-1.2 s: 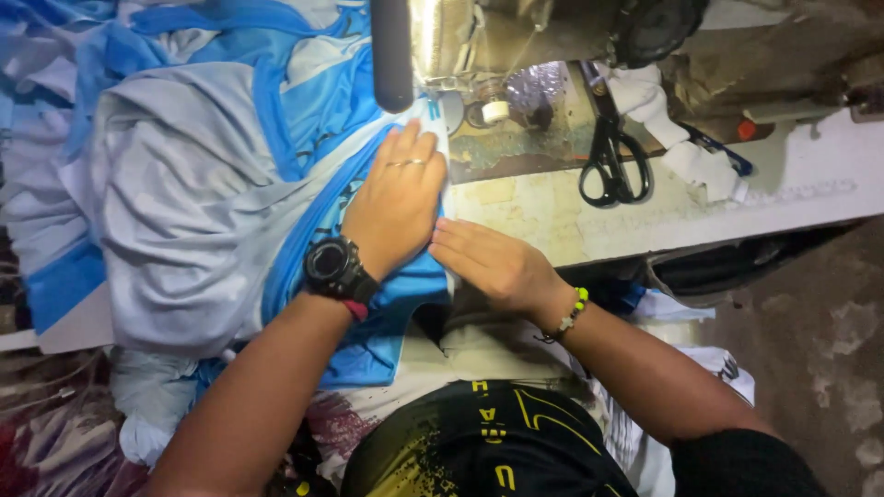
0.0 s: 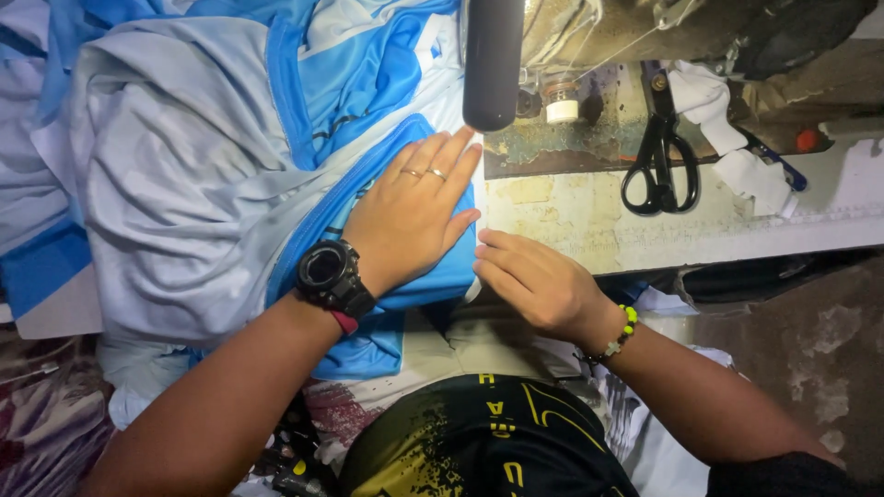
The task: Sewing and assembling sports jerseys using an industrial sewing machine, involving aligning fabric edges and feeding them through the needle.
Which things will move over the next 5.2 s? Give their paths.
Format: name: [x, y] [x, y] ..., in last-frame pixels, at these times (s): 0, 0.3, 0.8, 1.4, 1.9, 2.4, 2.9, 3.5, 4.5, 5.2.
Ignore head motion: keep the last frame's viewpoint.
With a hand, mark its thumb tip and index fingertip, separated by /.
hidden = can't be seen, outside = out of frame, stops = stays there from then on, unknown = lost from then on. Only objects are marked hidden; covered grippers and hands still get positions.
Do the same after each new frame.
blue and white sports jersey: [297, 186] [298, 184] [300, 191] [298, 165] [278, 159] [291, 162] [256, 194] [294, 164] [285, 143] [268, 134]
left hand: [479, 208]/[481, 151] [483, 188]/[473, 155] [470, 228]/[480, 180] [459, 154]/[472, 99] [448, 109]/[452, 88] [453, 244]/[461, 247] [475, 339]/[478, 359] [487, 183]/[476, 129] [468, 164]/[463, 87] [401, 177]/[413, 177]
right hand: [481, 275]/[474, 266] [476, 269]/[469, 258] [480, 278]/[475, 266] [490, 189]/[472, 188] [501, 141]/[472, 128] [499, 142]/[458, 131] [491, 284]/[459, 262] [499, 313]/[486, 295] [497, 212]/[488, 215] [481, 236]/[466, 199]

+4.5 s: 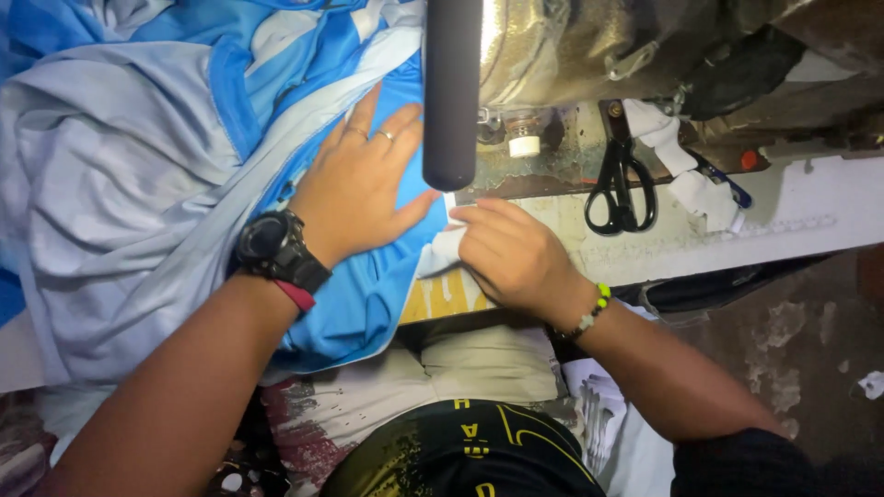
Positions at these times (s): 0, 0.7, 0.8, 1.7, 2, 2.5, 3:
blue and white sports jersey: [242, 179] [222, 170] [233, 184] [231, 178] [228, 184] [234, 176] [222, 162]
left hand: [434, 193]/[426, 117] [367, 207]/[379, 207] [394, 192]/[402, 201] [457, 230]/[434, 192] [452, 220]/[433, 190] [447, 241]/[446, 199] [430, 174]/[426, 126]
right hand: [464, 243]/[455, 245] [449, 265]/[433, 228] [450, 281]/[435, 246] [460, 296]/[458, 259] [457, 297]/[452, 265] [456, 306]/[449, 278] [442, 235]/[446, 219]

